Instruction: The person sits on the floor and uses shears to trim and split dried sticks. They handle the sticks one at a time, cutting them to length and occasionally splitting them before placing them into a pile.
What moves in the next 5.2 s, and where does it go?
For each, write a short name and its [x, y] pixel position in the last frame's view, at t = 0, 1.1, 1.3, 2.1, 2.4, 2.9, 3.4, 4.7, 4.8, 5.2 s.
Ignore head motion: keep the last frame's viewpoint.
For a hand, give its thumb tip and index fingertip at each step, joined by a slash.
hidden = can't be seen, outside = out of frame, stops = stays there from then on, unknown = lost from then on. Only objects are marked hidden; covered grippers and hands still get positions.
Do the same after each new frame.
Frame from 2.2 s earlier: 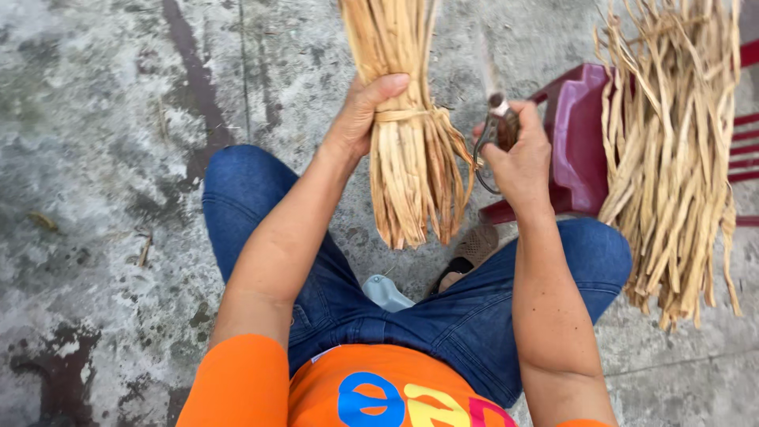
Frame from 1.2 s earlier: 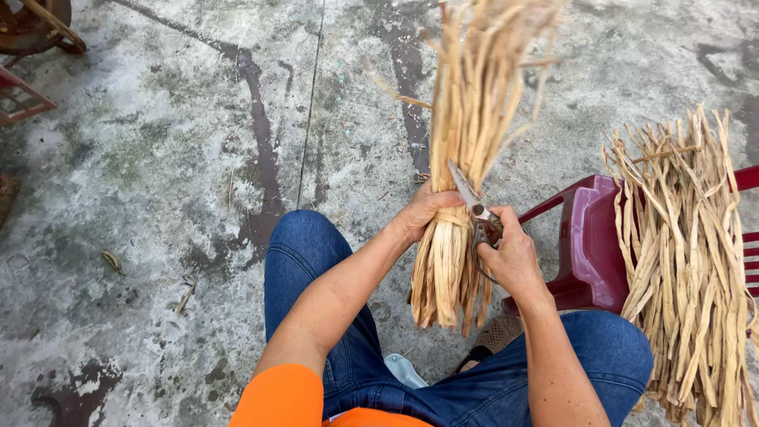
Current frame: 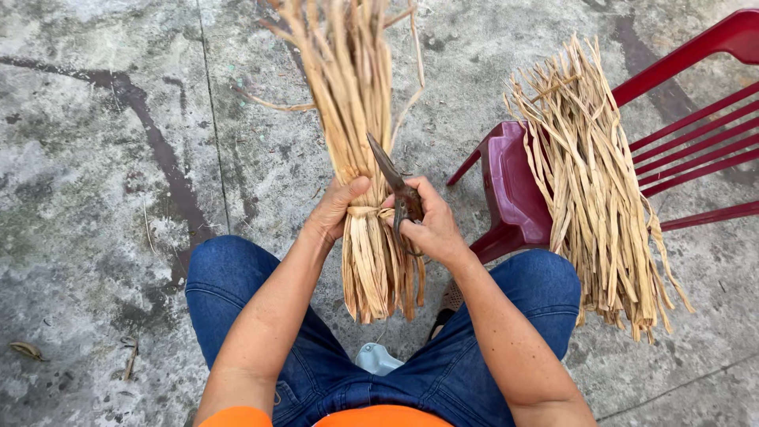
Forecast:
metal shears: [401, 190] [454, 164] [383, 201] [339, 251] [337, 253] [347, 258] [344, 266] [419, 231] [451, 214] [543, 170]
bundle of dried sticks: [359, 160] [335, 165] [357, 168] [308, 162] [310, 163] [311, 163] [314, 177] [268, 170] [276, 166] [247, 183]
thin curved dried strand: [374, 212] [404, 207] [376, 211] hidden hidden hidden hidden [399, 239] [415, 241] [476, 218]
left hand: [368, 182]/[378, 171] [356, 172]/[341, 155] [376, 181]/[361, 162] [339, 172]/[310, 157] [337, 170]/[317, 156] [339, 174]/[321, 160] [335, 176]/[327, 168] [267, 151]/[262, 149] [271, 149]/[268, 147] [244, 160]/[196, 151]
right hand: [391, 220]/[398, 192] [433, 194]/[446, 172] [403, 224]/[402, 197] [365, 268]/[351, 240] [366, 269]/[356, 245] [373, 273]/[357, 249] [372, 290]/[358, 261] [424, 266]/[421, 239] [445, 248]/[449, 220] [510, 187]/[530, 169]

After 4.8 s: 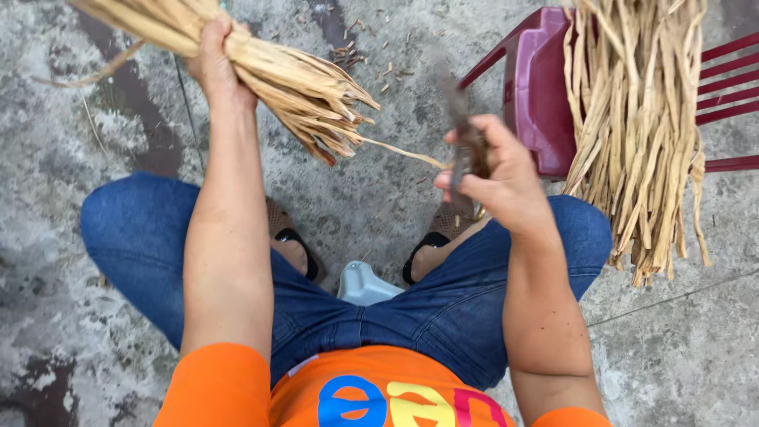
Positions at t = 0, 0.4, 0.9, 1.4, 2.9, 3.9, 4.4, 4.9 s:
metal shears: [463, 133] [604, 76] outside [497, 23] [442, 53] [463, 66] [470, 63] [348, 99]
bundle of dried sticks: [219, 42] [185, 65] [228, 91] [251, 106] [252, 88] stops
thin curved dried strand: [409, 154] [485, 133] [467, 79] [416, 106] stops
dried stick: hidden hidden hidden hidden [391, 131] [334, 39] [330, 58] [256, 57]
left hand: [216, 15]/[213, 11] [182, 30]/[107, 9] [230, 115]/[222, 77] [257, 143]/[241, 128] [331, 173]/[346, 167] [322, 99]/[340, 60] [315, 95]/[332, 78] outside
right hand: [449, 177]/[459, 140] [550, 98]/[584, 73] [520, 31]/[563, 7] [483, 70]/[505, 31] [408, 77]/[425, 65] [443, 100]/[444, 68] [456, 84]/[445, 69] [331, 145]/[342, 110]

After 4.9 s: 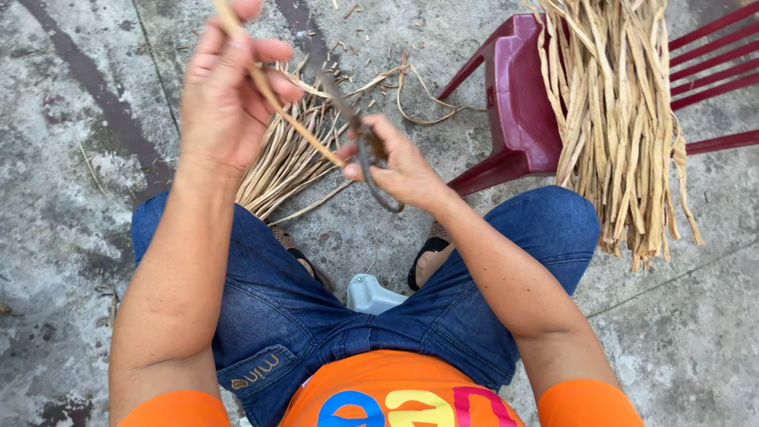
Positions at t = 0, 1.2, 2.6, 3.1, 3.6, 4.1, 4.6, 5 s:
metal shears: [357, 126] [737, 98] outside [454, 45] [470, 2] [414, 46] [447, 46] [426, 55]
dried stick: [270, 97] [682, 84] hidden hidden hidden hidden hidden hidden
dried stick: [356, 91] [356, 91] [344, 76] outside [433, 116] [384, 117] [311, 86] [345, 92]
left hand: [231, 33]/[245, 14] [183, 43]/[174, 16] [329, 84]/[330, 72] [371, 53]/[366, 60] [392, 236]/[391, 231] [386, 124]/[384, 82] [321, 64]/[334, 57] [353, 98]/[365, 91]
right hand: [346, 170]/[353, 136] [681, 123]/[713, 109] outside [434, 57]/[444, 49] [435, 37]/[452, 15] [388, 80]/[400, 53] [415, 88]/[429, 48] [401, 94]/[413, 68]

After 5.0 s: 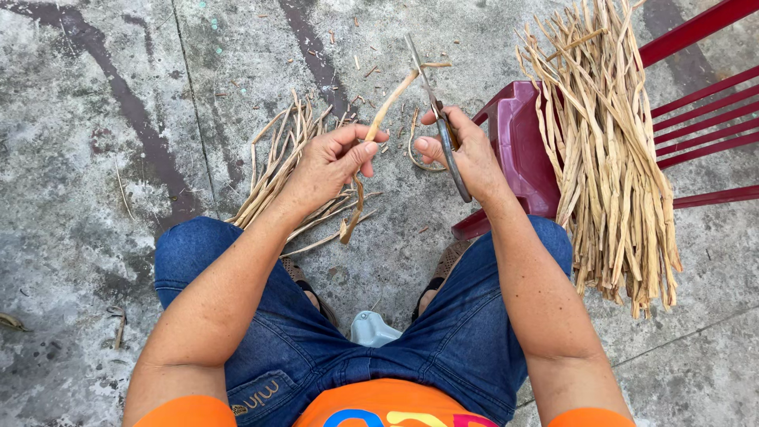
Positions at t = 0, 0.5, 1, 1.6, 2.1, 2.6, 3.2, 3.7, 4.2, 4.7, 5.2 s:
metal shears: [439, 113] [443, 116] [392, 147] [528, 115] [717, 189] [465, 95] [393, 129] [327, 178] [304, 158] [359, 137] [411, 124]
dried stick: [368, 140] [355, 148] [303, 104] [381, 21] [660, 132] [636, 107] stops
dried stick: hidden hidden hidden hidden hidden hidden hidden [343, 152] [333, 149] [320, 173] [279, 124]
left hand: [373, 145]/[384, 140] [361, 137]/[371, 135] [217, 54]/[229, 49] [151, 75]/[157, 48] [212, 79]/[217, 66] [328, 121]/[336, 112] [298, 79]/[305, 74] [282, 67]/[289, 62] [256, 92]/[257, 82] [331, 180]/[343, 166] [292, 130]/[307, 127]
right hand: [415, 144]/[427, 122] [417, 137]/[422, 130] [370, 169]/[373, 154] [501, 134]/[516, 124] [684, 202]/[715, 202] [435, 105]/[443, 91] [380, 141]/[393, 133] [339, 185]/[331, 171] [306, 174]/[304, 166] [339, 158]/[344, 153] [393, 159]/[403, 118]

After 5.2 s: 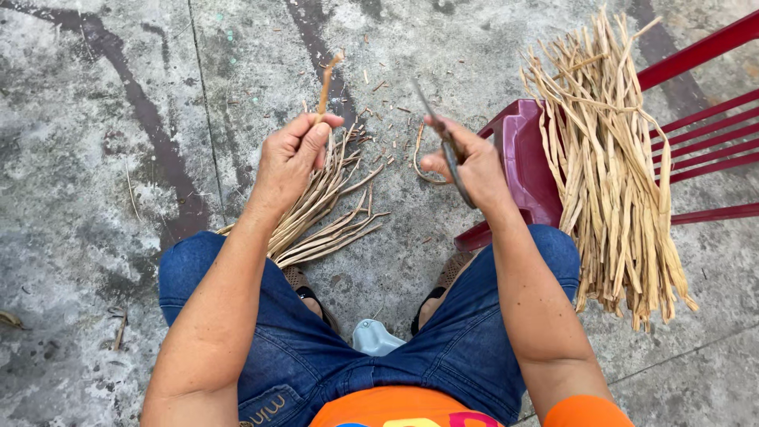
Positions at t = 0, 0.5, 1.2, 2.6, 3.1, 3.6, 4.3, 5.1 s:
metal shears: [440, 128] [418, 133] [375, 159] [724, 186] [468, 124] [444, 111] [460, 131] [459, 130]
dried stick: [319, 121] [359, 150] [295, 131] [676, 190] [618, 135] hidden hidden hidden
pair of dried sticks: hidden hidden hidden hidden [321, 230] [311, 226] [324, 165] [335, 141]
left hand: [327, 128]/[341, 126] [366, 156]/[373, 151] [273, 91]/[303, 85] [309, 162]/[309, 154] [316, 236]/[313, 225] [318, 229]/[312, 221] [327, 173]/[336, 155] [338, 149]/[349, 152]
right hand: [421, 161]/[431, 122] [398, 171]/[412, 141] [362, 191]/[365, 174] [679, 200]/[717, 194] [447, 146]/[458, 124] [426, 138]/[435, 116] [440, 159]/[450, 130] [432, 150]/[442, 131]

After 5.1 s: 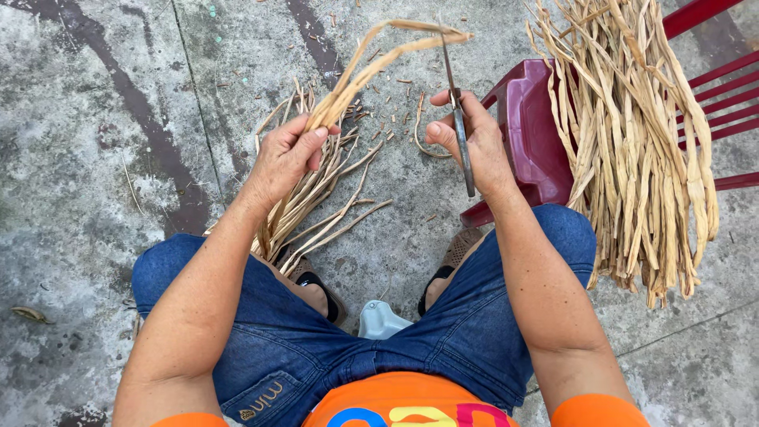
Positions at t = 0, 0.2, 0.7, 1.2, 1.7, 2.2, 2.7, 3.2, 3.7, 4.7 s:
metal shears: [455, 101] [460, 97] [456, 114] [468, 100] [385, 148] [382, 146] [487, 114] [713, 145] [716, 132] [374, 144]
pair of dried sticks: [318, 122] [318, 126] [306, 118] [322, 122] [292, 93] [244, 93] [347, 99] [683, 90] [678, 135] hidden
left hand: [322, 131]/[335, 133] [324, 135]/[337, 136] [309, 130]/[325, 131] [318, 139]/[332, 139] [302, 95]/[311, 94] [178, 46]/[203, 48] [116, 53]/[150, 39] [151, 55]/[186, 60] [247, 72]/[260, 79] [318, 211]/[300, 186]
right hand: [425, 127]/[437, 103] [433, 114]/[439, 108] [441, 117]/[432, 124] [453, 105]/[444, 119] [362, 166]/[367, 143] [365, 171]/[370, 153] [474, 143]/[477, 113] [718, 166]/[735, 141] [710, 165]/[726, 141] [405, 162]/[385, 130]

